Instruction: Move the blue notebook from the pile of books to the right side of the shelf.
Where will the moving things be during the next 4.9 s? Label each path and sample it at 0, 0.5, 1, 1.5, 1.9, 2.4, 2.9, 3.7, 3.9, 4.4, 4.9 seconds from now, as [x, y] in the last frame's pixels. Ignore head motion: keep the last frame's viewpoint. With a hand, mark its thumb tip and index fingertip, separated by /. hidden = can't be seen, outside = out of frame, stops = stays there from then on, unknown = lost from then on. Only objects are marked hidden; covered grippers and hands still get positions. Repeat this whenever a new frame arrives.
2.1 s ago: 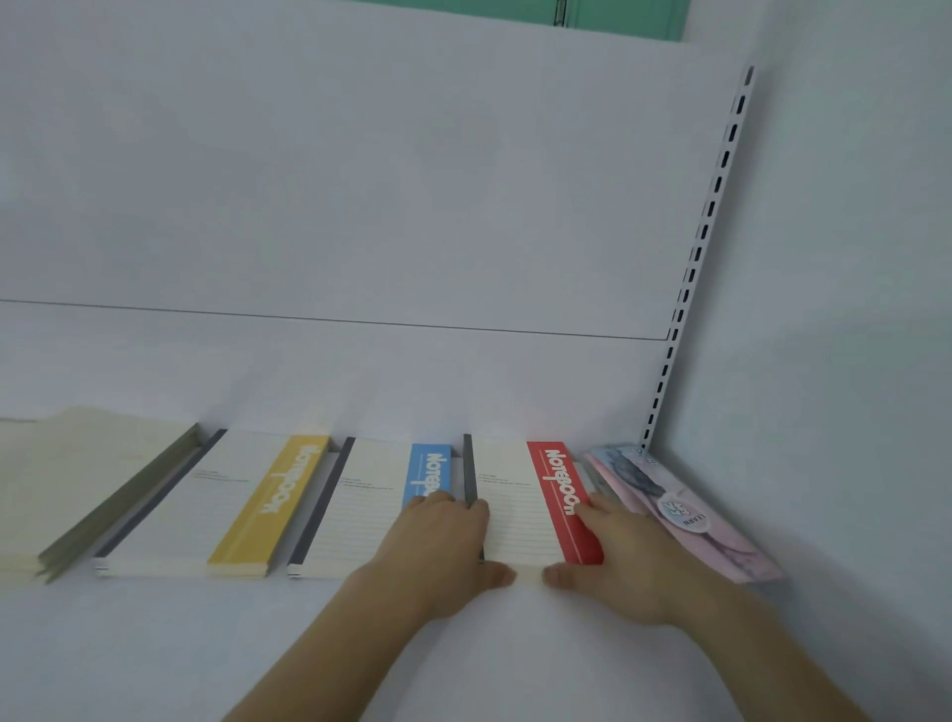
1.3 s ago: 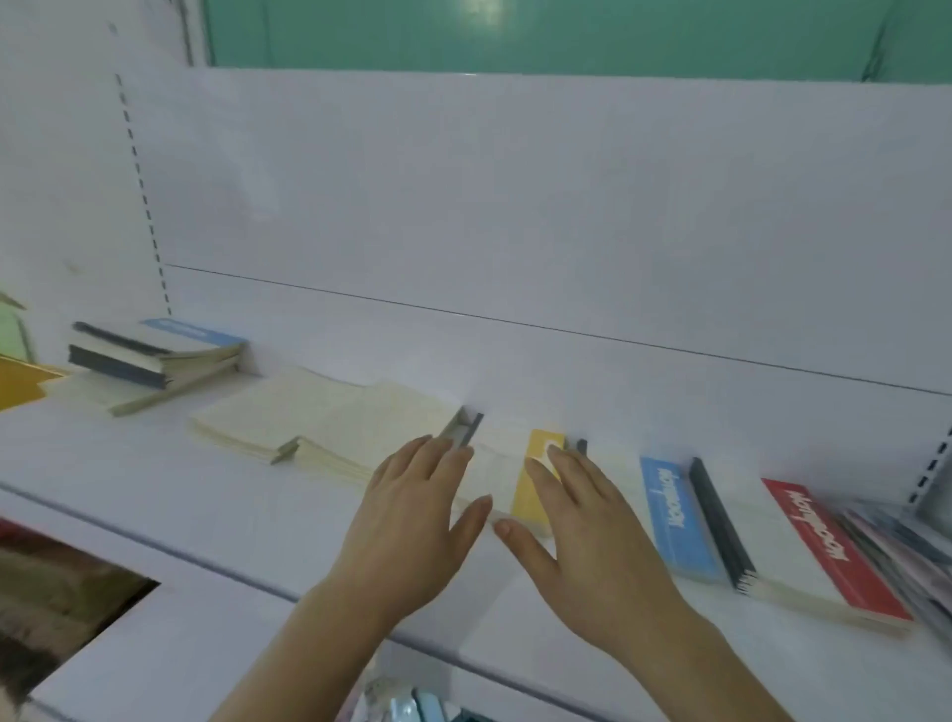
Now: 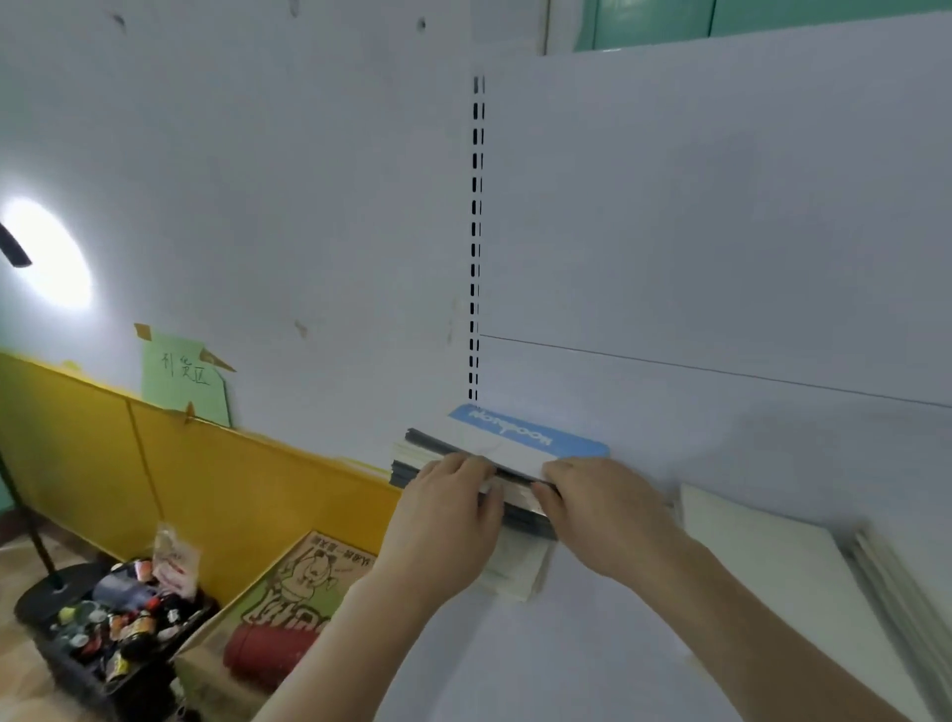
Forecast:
blue-striped notebooks: [506, 444] [483, 414] [465, 387] [467, 377] [494, 373] [615, 430] outside hidden outside outside outside
left hand: [496, 475]/[499, 468] [480, 427]/[475, 453] [394, 389]/[410, 380] [405, 380]/[420, 360] [444, 400]/[456, 373] [534, 438]/[548, 425] outside unknown
right hand: [534, 476]/[554, 496] [505, 489]/[498, 466] [523, 499]/[541, 461] [560, 444]/[565, 398] [441, 486]/[464, 419] [654, 507]/[692, 437] unknown

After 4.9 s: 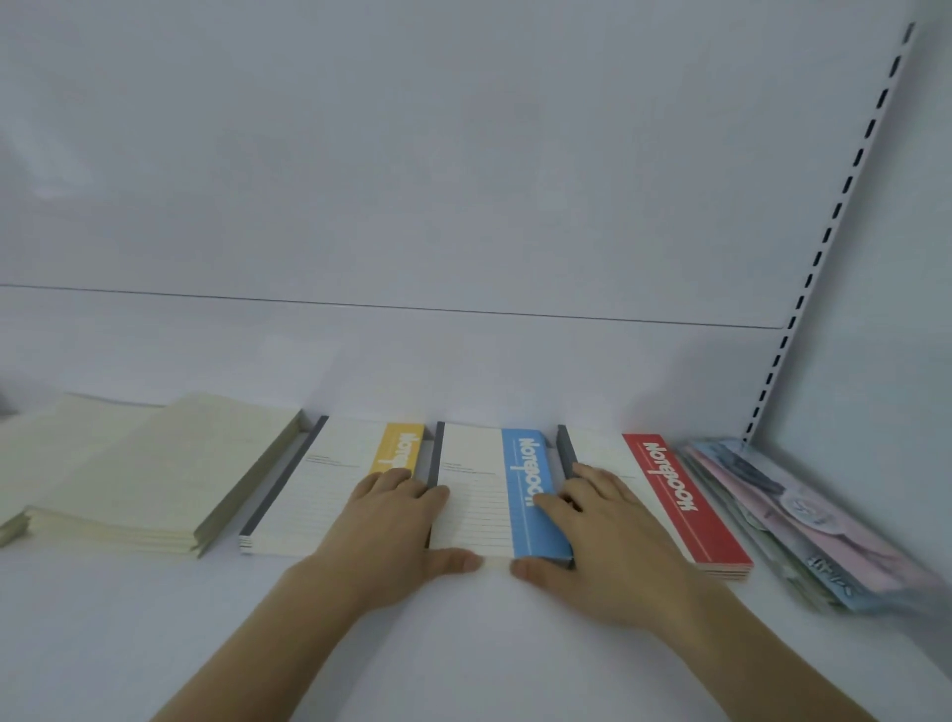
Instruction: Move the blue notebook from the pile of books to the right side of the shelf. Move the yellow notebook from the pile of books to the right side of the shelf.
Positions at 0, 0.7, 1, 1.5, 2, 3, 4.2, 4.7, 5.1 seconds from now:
blue-striped notebooks: [495, 491] [526, 484] stops
left hand: [485, 564]/[445, 487] [307, 519]/[285, 479] outside outside outside outside outside outside outside
right hand: [512, 557]/[531, 483] [334, 544]/[377, 460] outside/[92, 476] outside outside outside outside outside outside

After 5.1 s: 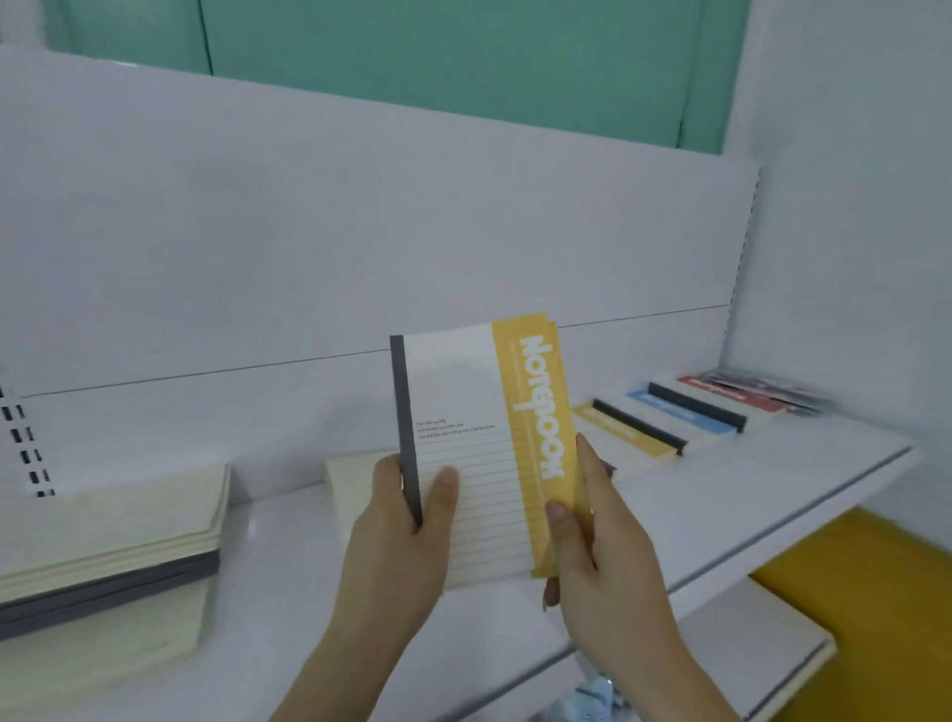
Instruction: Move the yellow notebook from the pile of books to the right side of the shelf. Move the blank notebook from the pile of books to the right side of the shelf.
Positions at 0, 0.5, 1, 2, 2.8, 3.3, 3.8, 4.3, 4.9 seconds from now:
yellow-striped notebooks: [488, 450] [711, 430] [628, 412] [601, 436] stops
blank cream notebooks: [104, 524] [104, 524] [104, 524] [104, 524] [104, 524] [104, 524] [99, 527] [92, 492] [58, 518]
left hand: [439, 464]/[427, 464] [742, 501]/[671, 405] [656, 458]/[599, 406] [637, 466]/[583, 456] [552, 477]/[497, 472] [285, 620]/[202, 619] [99, 566]/[96, 555] [21, 530]/[40, 524] outside
right hand: [553, 497]/[566, 424] [759, 470]/[780, 397] [671, 453]/[657, 399] [662, 451]/[637, 435] [604, 482]/[560, 439] [344, 590]/[327, 503] [158, 551]/[173, 511] [36, 614]/[61, 574] [135, 562]/[156, 529]

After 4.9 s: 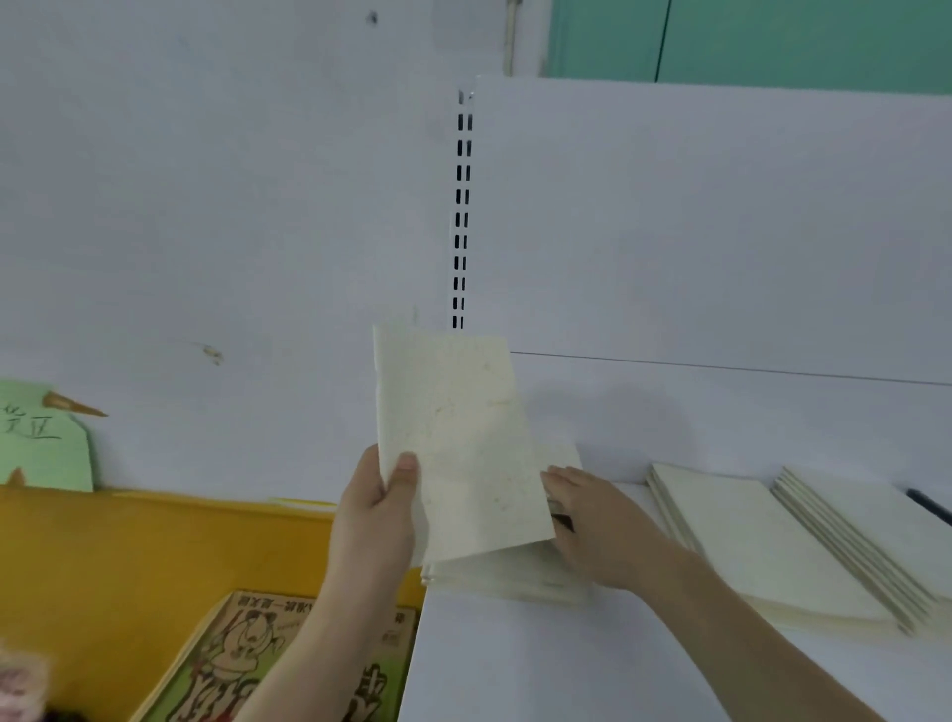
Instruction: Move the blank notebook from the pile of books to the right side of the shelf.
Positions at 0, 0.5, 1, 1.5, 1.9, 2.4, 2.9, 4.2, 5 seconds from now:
blank cream notebooks: [458, 444] [459, 444] [588, 441] [726, 499] [754, 525] stops
blank cream notebooks with speckles: hidden [458, 466] [458, 466] [458, 466] [458, 466] [458, 466] [458, 466] [492, 469] [453, 431]
left hand: [404, 447]/[426, 448] [425, 451]/[448, 446] [565, 459]/[578, 449] [689, 473]/[668, 462] [704, 498]/[696, 514] [823, 612]/[715, 501] [783, 619]/[713, 512] [509, 504]/[514, 510] [412, 449]/[409, 418]
right hand: [541, 506]/[534, 481] [642, 424]/[632, 408] [542, 568]/[551, 490] [792, 557]/[829, 478] [828, 617]/[815, 526] [838, 617]/[806, 539] [838, 626]/[805, 535] [555, 500]/[560, 511] [542, 515]/[538, 476]

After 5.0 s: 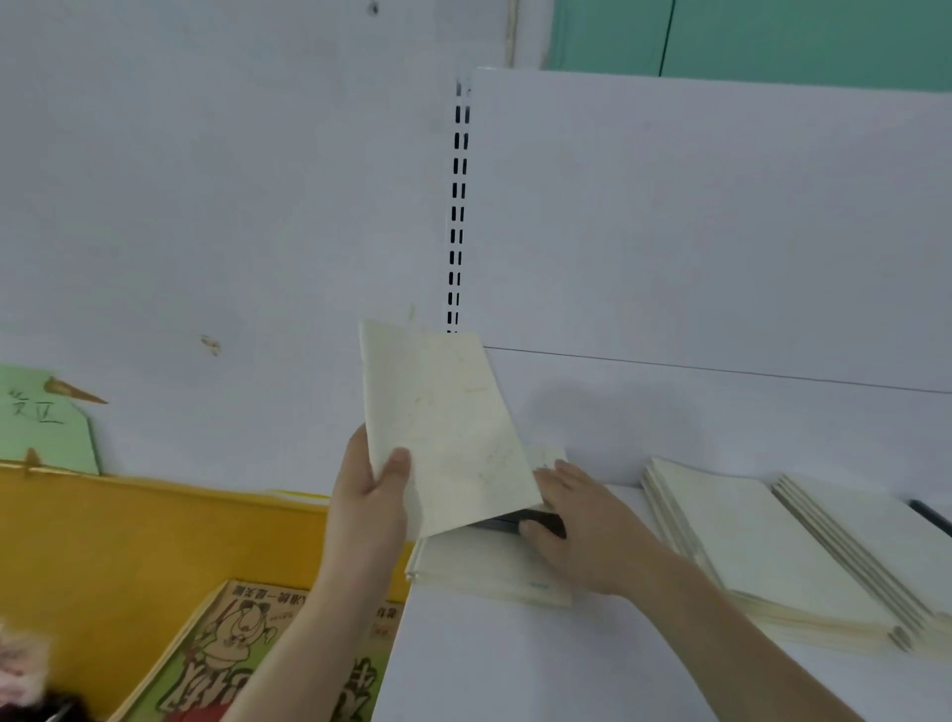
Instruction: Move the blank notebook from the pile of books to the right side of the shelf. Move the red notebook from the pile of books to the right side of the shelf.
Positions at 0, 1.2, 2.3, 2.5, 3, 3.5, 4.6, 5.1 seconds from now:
blank cream notebooks with speckles: [443, 427] [693, 462] [875, 547] [879, 547] [888, 548] [891, 540] stops
red-striped notebooks: hidden [471, 467] [471, 467] [471, 467] [471, 467] [471, 467] [476, 413] [396, 437]
left hand: [397, 443]/[395, 412] [681, 466]/[675, 437] [913, 532]/[862, 523] outside/[891, 544] outside/[895, 528] [774, 522]/[725, 481] [461, 426]/[457, 408] [379, 438]/[384, 425]
right hand: [529, 514]/[528, 474] [788, 530]/[827, 475] outside outside outside [842, 569]/[787, 504] [516, 548]/[522, 474] [526, 485]/[536, 504]

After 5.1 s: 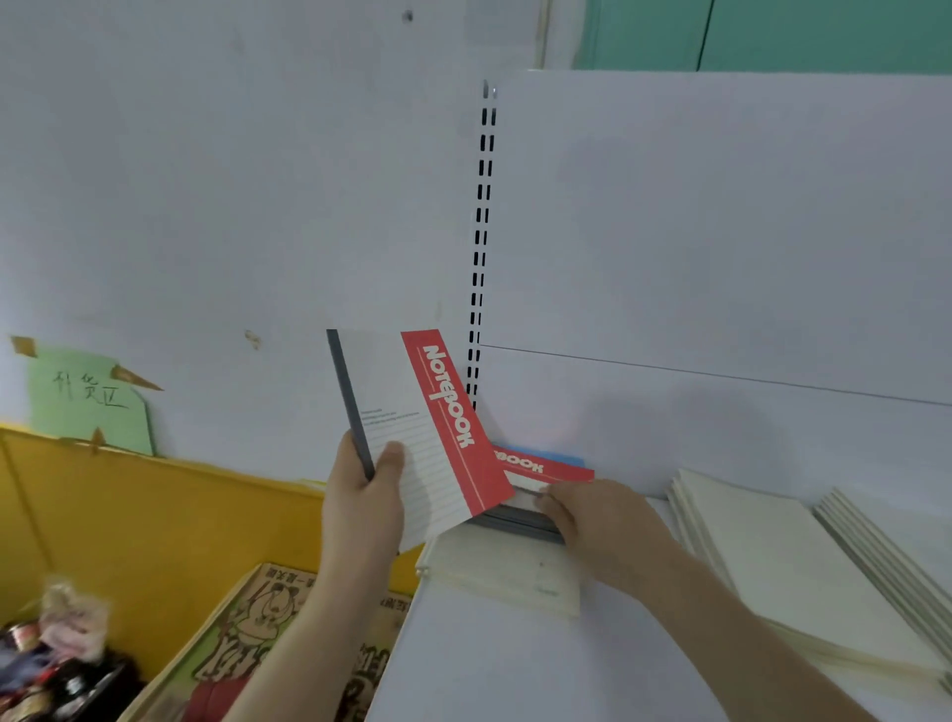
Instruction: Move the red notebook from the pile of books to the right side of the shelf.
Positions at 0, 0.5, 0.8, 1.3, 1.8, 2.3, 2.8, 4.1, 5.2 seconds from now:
red-striped notebooks: [416, 435] [507, 427] [546, 442] [809, 529] outside outside outside outside outside
left hand: [394, 434]/[398, 422] [474, 419]/[496, 417] [518, 436]/[525, 415] [739, 492]/[756, 493] outside outside outside outside outside
right hand: [540, 490]/[551, 510] [478, 537]/[488, 482] [598, 500]/[620, 438] [905, 607]/outside outside outside outside outside outside

